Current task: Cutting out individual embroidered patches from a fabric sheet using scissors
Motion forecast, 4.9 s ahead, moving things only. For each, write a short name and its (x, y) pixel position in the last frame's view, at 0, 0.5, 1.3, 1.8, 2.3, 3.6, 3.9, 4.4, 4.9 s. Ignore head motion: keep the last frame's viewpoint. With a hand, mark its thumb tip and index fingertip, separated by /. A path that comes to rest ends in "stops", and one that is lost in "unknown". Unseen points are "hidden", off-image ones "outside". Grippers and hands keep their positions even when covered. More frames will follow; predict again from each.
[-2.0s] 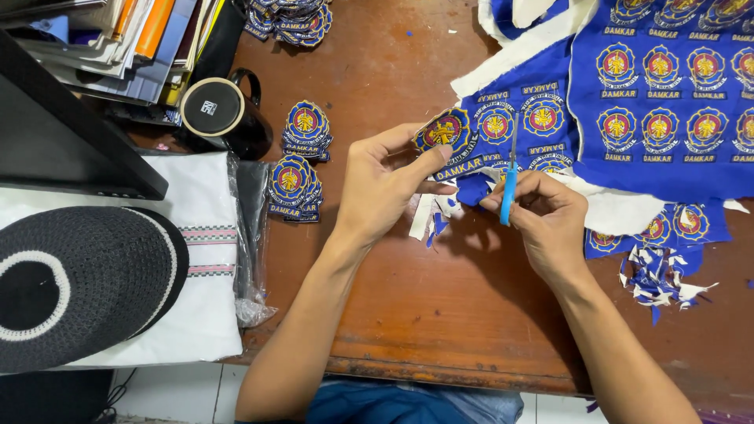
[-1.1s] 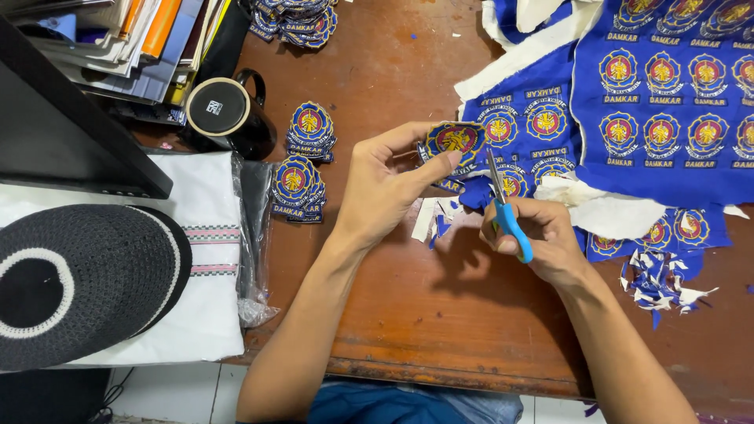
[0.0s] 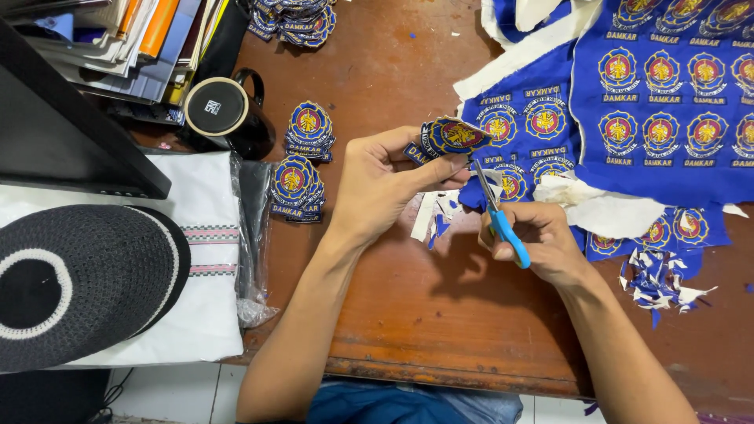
embroidered DAMKAR patch: (448, 143) (449, 142) (443, 142) (452, 163) (461, 175) (451, 173) (450, 145) (456, 135) (458, 136)
left hand: (467, 165)/(456, 140) (472, 164)/(460, 137) (467, 149)/(458, 133) (472, 165)/(460, 134) (481, 165)/(469, 150) (476, 167)/(466, 148) (469, 167)/(457, 140) (465, 160)/(460, 142) (464, 162)/(457, 147)

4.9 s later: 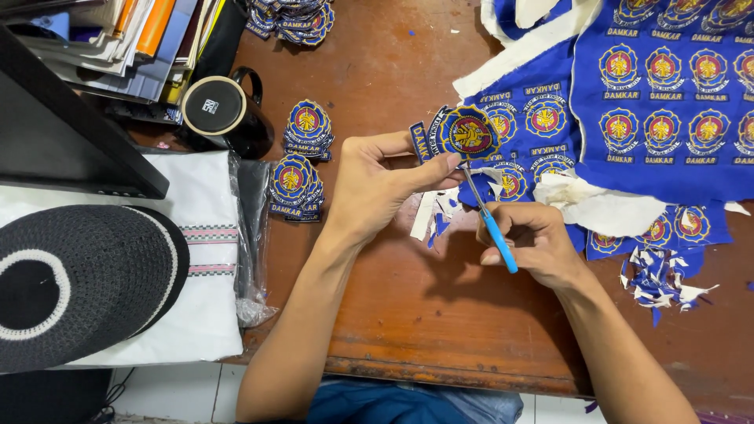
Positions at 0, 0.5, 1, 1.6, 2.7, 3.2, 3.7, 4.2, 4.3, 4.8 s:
blue-handled scissors: (485, 214) (485, 215) (484, 216) (485, 216) (484, 215) (486, 218) (487, 226) (488, 231) (488, 231) (485, 237)
embroidered DAMKAR patch: (457, 134) (457, 136) (457, 135) (457, 137) (456, 137) (455, 137) (458, 150) (466, 163) (466, 165) (470, 180)
left hand: (463, 161)/(457, 146) (464, 162)/(457, 147) (464, 161)/(457, 148) (464, 162)/(457, 147) (463, 161)/(456, 147) (462, 161)/(456, 148) (456, 166)/(457, 157) (457, 171)/(455, 160) (457, 172)/(456, 162) (457, 186)/(459, 178)
right hand: (477, 259)/(504, 253) (475, 259)/(505, 255) (473, 260)/(500, 256) (476, 260)/(499, 257) (477, 257)/(501, 257) (481, 262)/(505, 259) (482, 272)/(508, 266) (486, 278)/(514, 271) (487, 279)/(514, 270) (488, 285)/(516, 274)

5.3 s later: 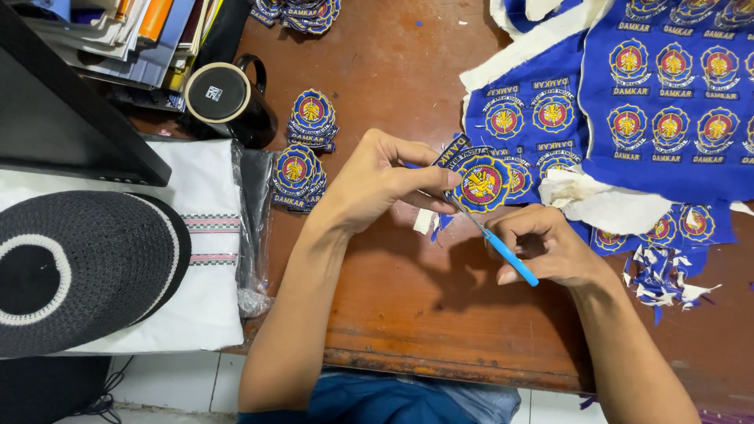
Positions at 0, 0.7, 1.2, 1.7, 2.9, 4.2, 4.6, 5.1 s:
blue-handled scissors: (488, 233) (489, 229) (494, 222) (492, 220) (490, 220) (503, 212) stops
embroidered DAMKAR patch: (475, 177) (476, 166) (475, 146) (475, 151) (473, 153) (469, 153) (467, 157) (473, 163)
left hand: (460, 187)/(464, 181) (458, 178)/(460, 172) (469, 162)/(464, 149) (463, 165)/(458, 154) (464, 168)/(460, 154) (486, 167)/(474, 142) (482, 165)/(468, 147) (486, 166)/(470, 154)
right hand: (491, 282)/(517, 271) (490, 279)/(516, 269) (488, 268)/(510, 261) (487, 270)/(513, 261) (482, 264)/(515, 258) (496, 256)/(497, 247) (496, 259)/(501, 250) (490, 255)/(493, 246)

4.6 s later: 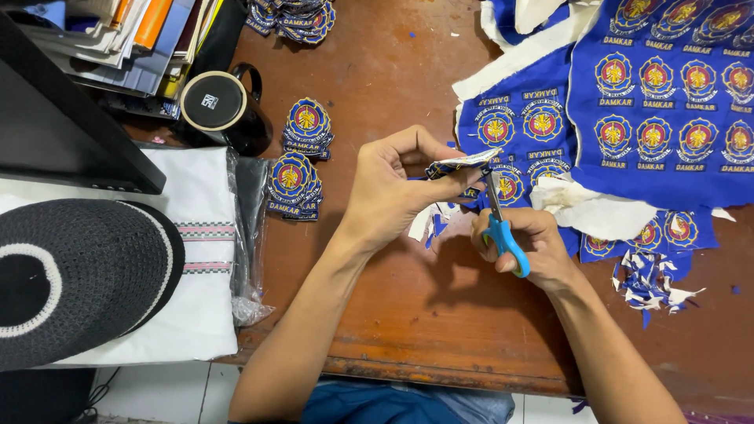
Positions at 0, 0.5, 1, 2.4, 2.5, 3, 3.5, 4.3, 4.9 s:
embroidered DAMKAR patch: (463, 166) (469, 172) (475, 172) (481, 174) stops
left hand: (477, 175)/(463, 157) (481, 175)/(465, 163) (484, 173)/(467, 164) (492, 172)/(474, 161) (492, 173)/(475, 162) (495, 175)/(478, 164) (501, 175)/(484, 165) (489, 168)/(473, 154) (490, 176)/(475, 157)
right hand: (492, 266)/(496, 257) (485, 262)/(488, 253) (483, 254)/(494, 251) (484, 258)/(485, 247) (484, 258)/(486, 243) (482, 255)/(483, 233) (484, 248)/(497, 245) (487, 259)/(488, 249) (481, 256)/(492, 247)

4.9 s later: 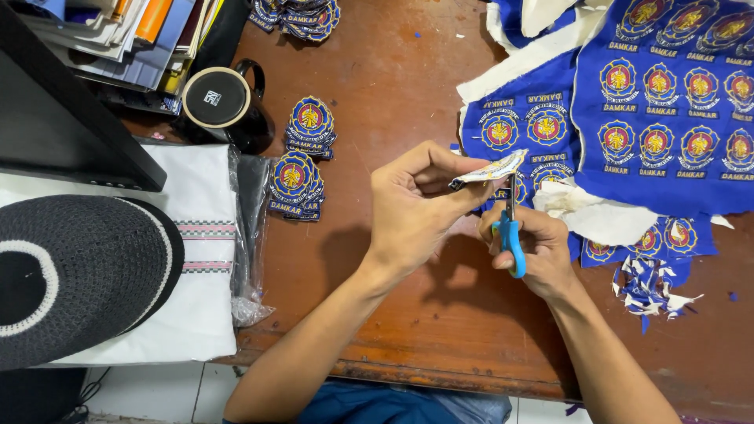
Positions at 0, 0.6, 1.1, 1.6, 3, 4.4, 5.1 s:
right hand: (486, 260)/(496, 251) (481, 259)/(494, 253) (490, 266)/(491, 256) (484, 267)/(490, 243) (487, 266)/(493, 246) (486, 262)/(491, 244) (492, 245)/(495, 247)

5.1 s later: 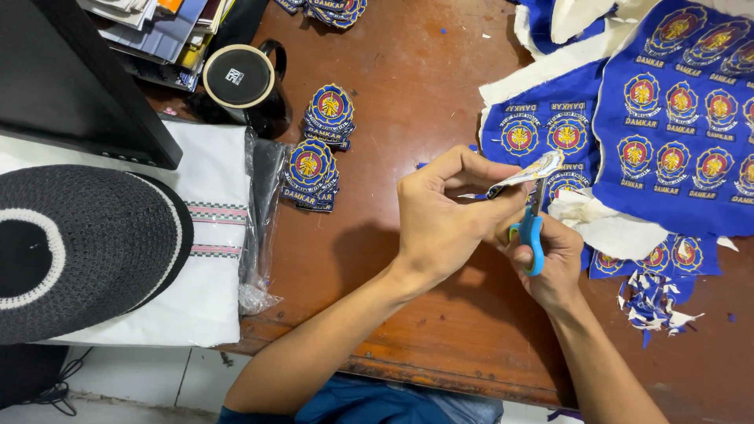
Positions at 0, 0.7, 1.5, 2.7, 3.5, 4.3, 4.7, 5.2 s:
blue-handled scissors: (533, 217) (547, 205) (595, 178) (589, 161) (579, 188) (529, 232) (520, 233) (520, 235)
embroidered DAMKAR patch: (527, 177) (512, 177) (506, 167) (532, 198) (502, 200) (476, 169) (474, 176) (472, 177)
left hand: (526, 187)/(510, 171) (530, 180)/(515, 159) (508, 168)/(501, 157) (529, 207)/(529, 161) (509, 198)/(513, 180) (510, 166)/(499, 161) (508, 178)/(496, 172) (501, 180)/(488, 175)
right hand: (512, 249)/(513, 252) (514, 236)/(521, 237) (561, 202)/(568, 209) (548, 185)/(564, 195) (534, 209)/(558, 215) (521, 275)/(546, 275) (514, 277)/(537, 277) (514, 280)/(542, 280)

